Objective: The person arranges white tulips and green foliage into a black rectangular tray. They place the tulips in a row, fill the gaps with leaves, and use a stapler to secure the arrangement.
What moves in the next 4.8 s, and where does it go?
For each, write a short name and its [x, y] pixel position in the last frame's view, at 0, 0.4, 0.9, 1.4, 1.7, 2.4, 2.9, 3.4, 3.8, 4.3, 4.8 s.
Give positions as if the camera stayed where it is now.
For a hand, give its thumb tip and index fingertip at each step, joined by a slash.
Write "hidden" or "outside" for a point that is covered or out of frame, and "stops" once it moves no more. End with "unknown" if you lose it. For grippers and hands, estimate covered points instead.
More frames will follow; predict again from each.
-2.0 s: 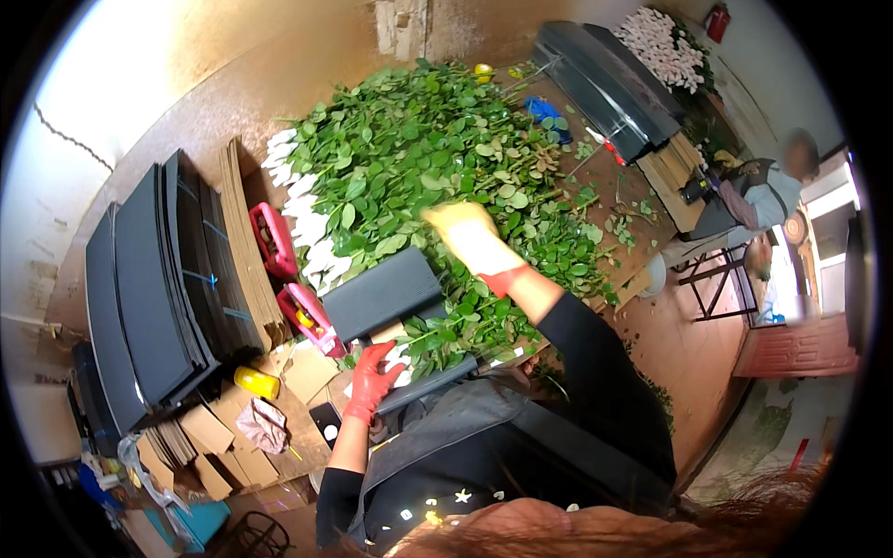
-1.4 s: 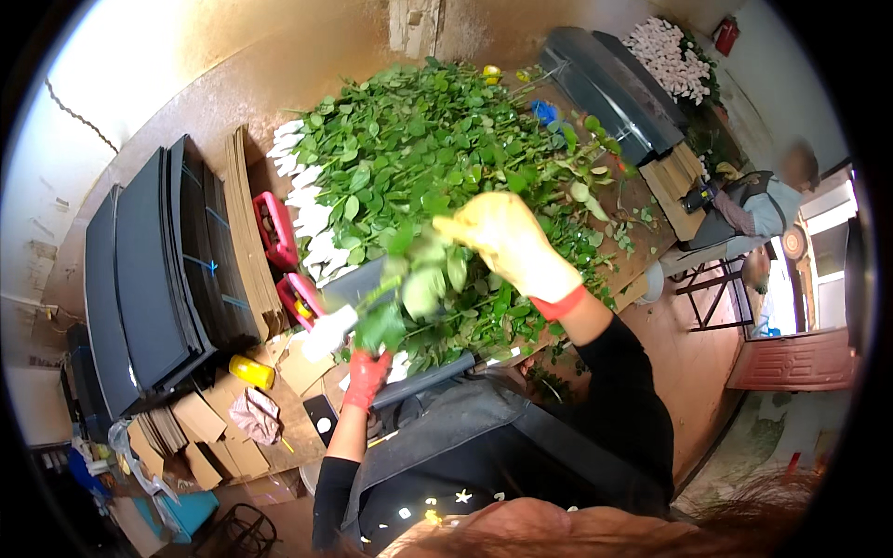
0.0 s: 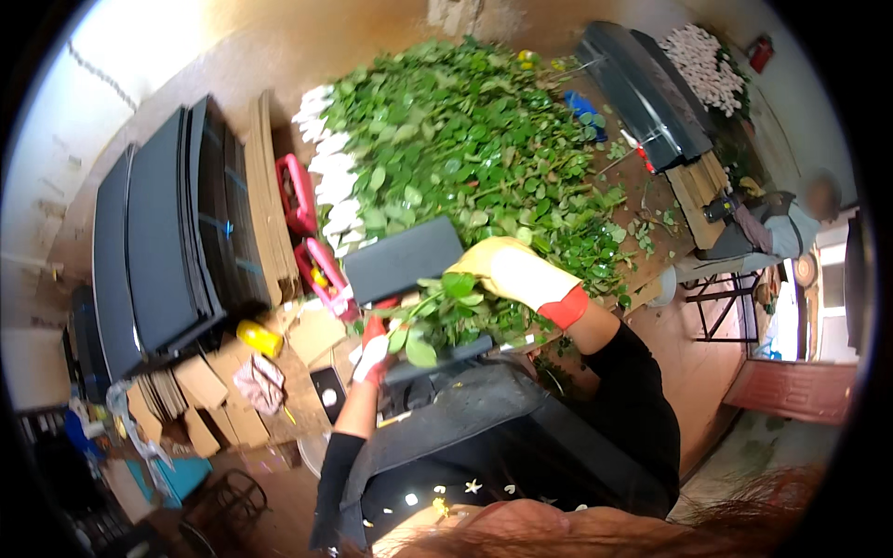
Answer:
leafy white rose stem: [435, 301] [456, 298] [457, 306] hidden hidden hidden hidden hidden hidden hidden hidden
leafy white rose stem: hidden hidden [445, 187] [458, 286] [450, 285] hidden hidden hidden hidden hidden hidden
white foam bud sleeves: hidden hidden hidden hidden hidden [413, 317] [409, 316] [402, 321] [404, 322] [362, 343] [393, 338]
left hand: [407, 318]/[402, 303] [414, 324]/[398, 298] [411, 326]/[404, 298] [416, 321]/[408, 294] [414, 319]/[403, 296] [385, 305]/[388, 310] [390, 306]/[390, 307] [404, 324]/[394, 316] [405, 324]/[396, 319] [359, 338]/[359, 337] [401, 335]/[393, 332]
right hand: [477, 270]/[456, 268] [486, 287]/[485, 279] [463, 202]/[456, 191] [523, 270]/[503, 258] [485, 284]/[471, 256] [443, 290]/[440, 278] [442, 286]/[443, 279] [438, 306]/[435, 283] [431, 298]/[431, 288] [430, 297]/[433, 291] [434, 319]/[436, 316]

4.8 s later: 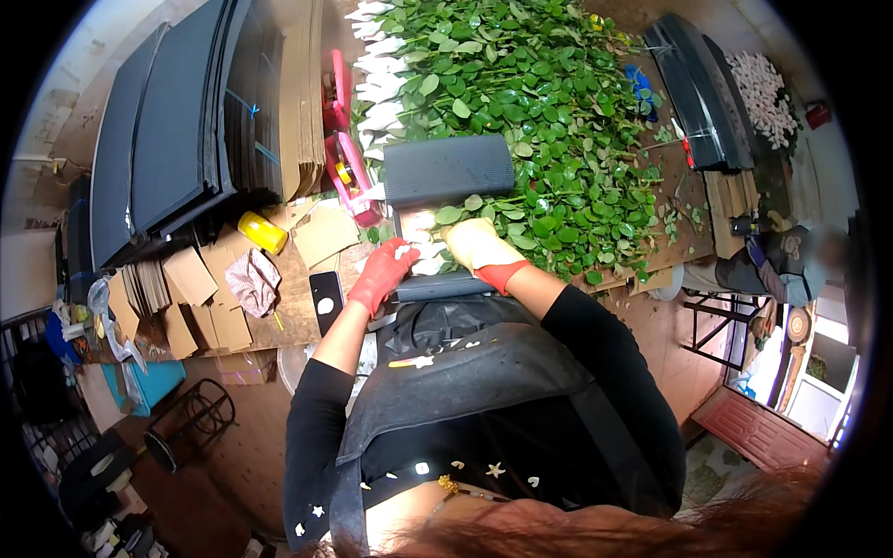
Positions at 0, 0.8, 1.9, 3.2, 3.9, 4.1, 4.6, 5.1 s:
left hand: [417, 251]/[407, 247] [428, 266]/[416, 258] [413, 268]/[407, 218] [435, 268]/[413, 224] [437, 250]/[421, 230] [438, 244]/[424, 233] [437, 244]/[403, 220] [431, 224]/[408, 218]
right hand: [454, 242]/[456, 240] [456, 261]/[453, 255] [467, 266]/[457, 264] [449, 255]/[448, 251] [440, 238]/[441, 234] [454, 237]/[457, 226] [438, 227]/[445, 222] [444, 229]/[449, 225]

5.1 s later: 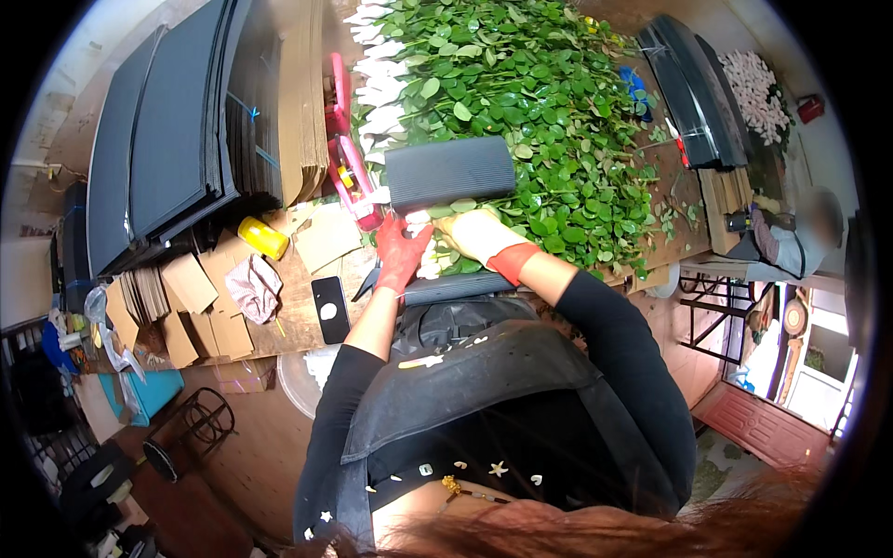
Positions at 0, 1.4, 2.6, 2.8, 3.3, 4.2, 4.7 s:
black corrugated wrapping sheet: [451, 191] [462, 165] [462, 225] [466, 218] [472, 225] stops
small brown cardboard piece: [326, 237] [326, 237] [326, 237] [325, 241] [423, 239] [427, 248] [428, 245]
left hand: [431, 229]/[408, 223] [425, 236]/[406, 220] [438, 251]/[447, 219] [461, 256]/[468, 223] [452, 267]/[461, 230] [423, 267]/[427, 258] [423, 268]/[430, 258]
right hand: [445, 233]/[449, 230] [532, 191]/[514, 178] [346, 266]/[342, 260] [328, 221]/[325, 214] [439, 247]/[441, 243] [458, 197]/[452, 204] [498, 119]/[492, 108]

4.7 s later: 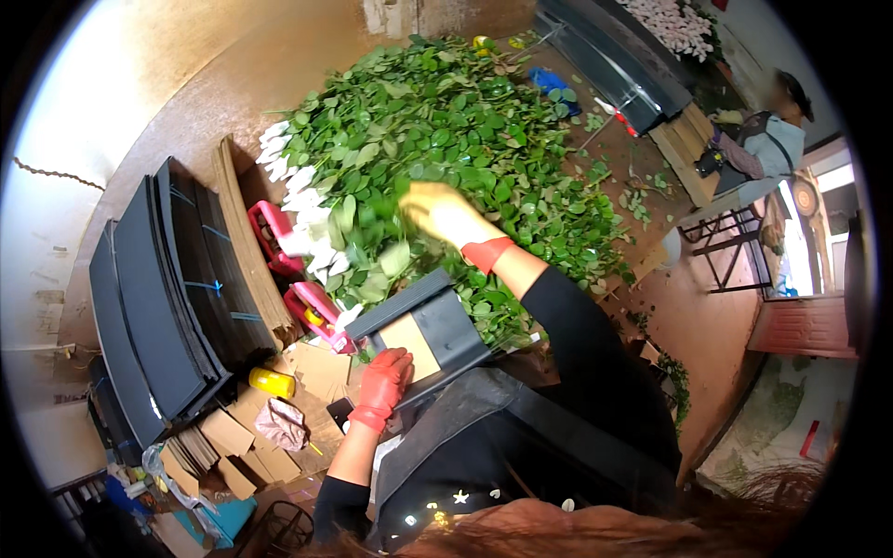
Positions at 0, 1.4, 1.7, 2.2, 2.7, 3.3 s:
leafy white rose stem: [384, 227] [464, 342] stops
leafy white rose stem: hidden hidden [508, 234] [677, 140] [465, 316] [467, 316]
left hand: [410, 367]/[413, 357] [419, 377]/[414, 355] [415, 376]/[413, 359] [414, 377]/[414, 362] [425, 376]/[387, 329] [419, 370]/[412, 347]
right hand: [414, 209]/[404, 201] [510, 322]/[495, 309] [525, 245]/[526, 243] [645, 183]/[642, 181] [514, 278]/[516, 273] [437, 245]/[412, 239]

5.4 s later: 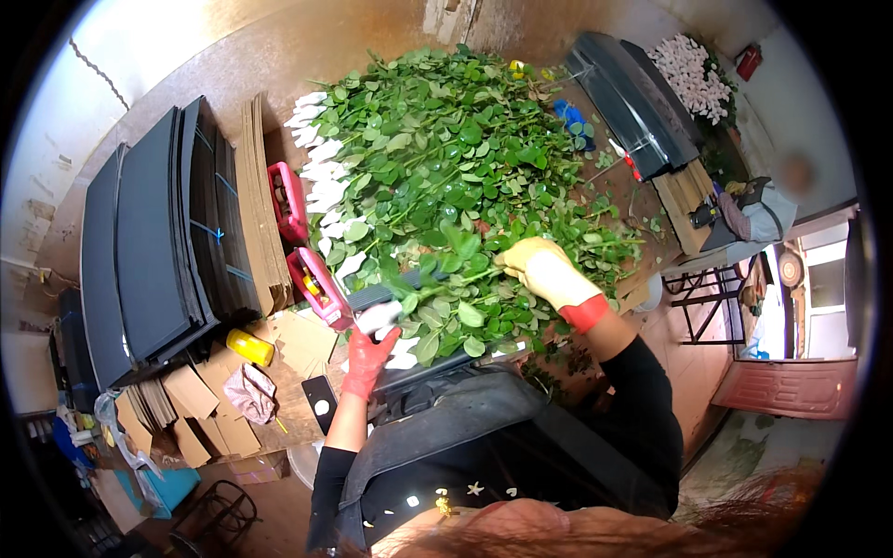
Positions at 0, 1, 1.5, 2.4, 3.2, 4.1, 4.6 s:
leafy white rose stem: [446, 282] [458, 306] hidden hidden hidden hidden hidden
leafy white rose stem: hidden [381, 288] [438, 303] [451, 298] [445, 299] [447, 293] [453, 290]
white foam bud sleeves: hidden hidden [392, 337] [341, 342] [355, 344] [366, 325] [356, 332]
left hand: [397, 331]/[386, 305] [393, 336]/[386, 312] [393, 330]/[384, 302] [350, 331]/[352, 327] [365, 334]/[359, 333] [380, 318]/[376, 318] [341, 327]/[341, 326]
right hand: [514, 267]/[505, 264] [440, 230]/[416, 231] [487, 285]/[472, 262] [414, 303]/[423, 293] [413, 319]/[413, 293] [420, 315]/[416, 292] [423, 314]/[422, 289]

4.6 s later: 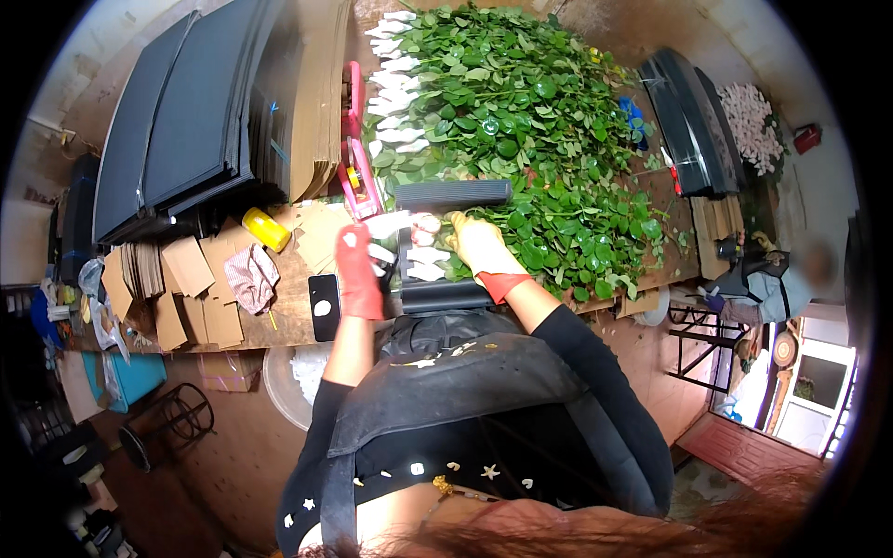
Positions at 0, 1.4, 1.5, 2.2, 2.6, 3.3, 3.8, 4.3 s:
white foam bud sleeves: [380, 237] [395, 273] [387, 291] hidden hidden hidden hidden hidden
left hand: [365, 228]/[366, 228] [410, 270]/[408, 275] [376, 268]/[380, 273] [431, 277]/[401, 229] [429, 283]/[408, 234] [429, 250]/[419, 239] [427, 252]/[408, 234] [424, 234]/[404, 226]
right hand: [449, 240]/[454, 217] [445, 274]/[443, 265] [447, 272]/[443, 269] [446, 269]/[446, 266] [438, 267]/[441, 261] [447, 252]/[445, 246] [439, 230]/[443, 228] [438, 230]/[435, 224]

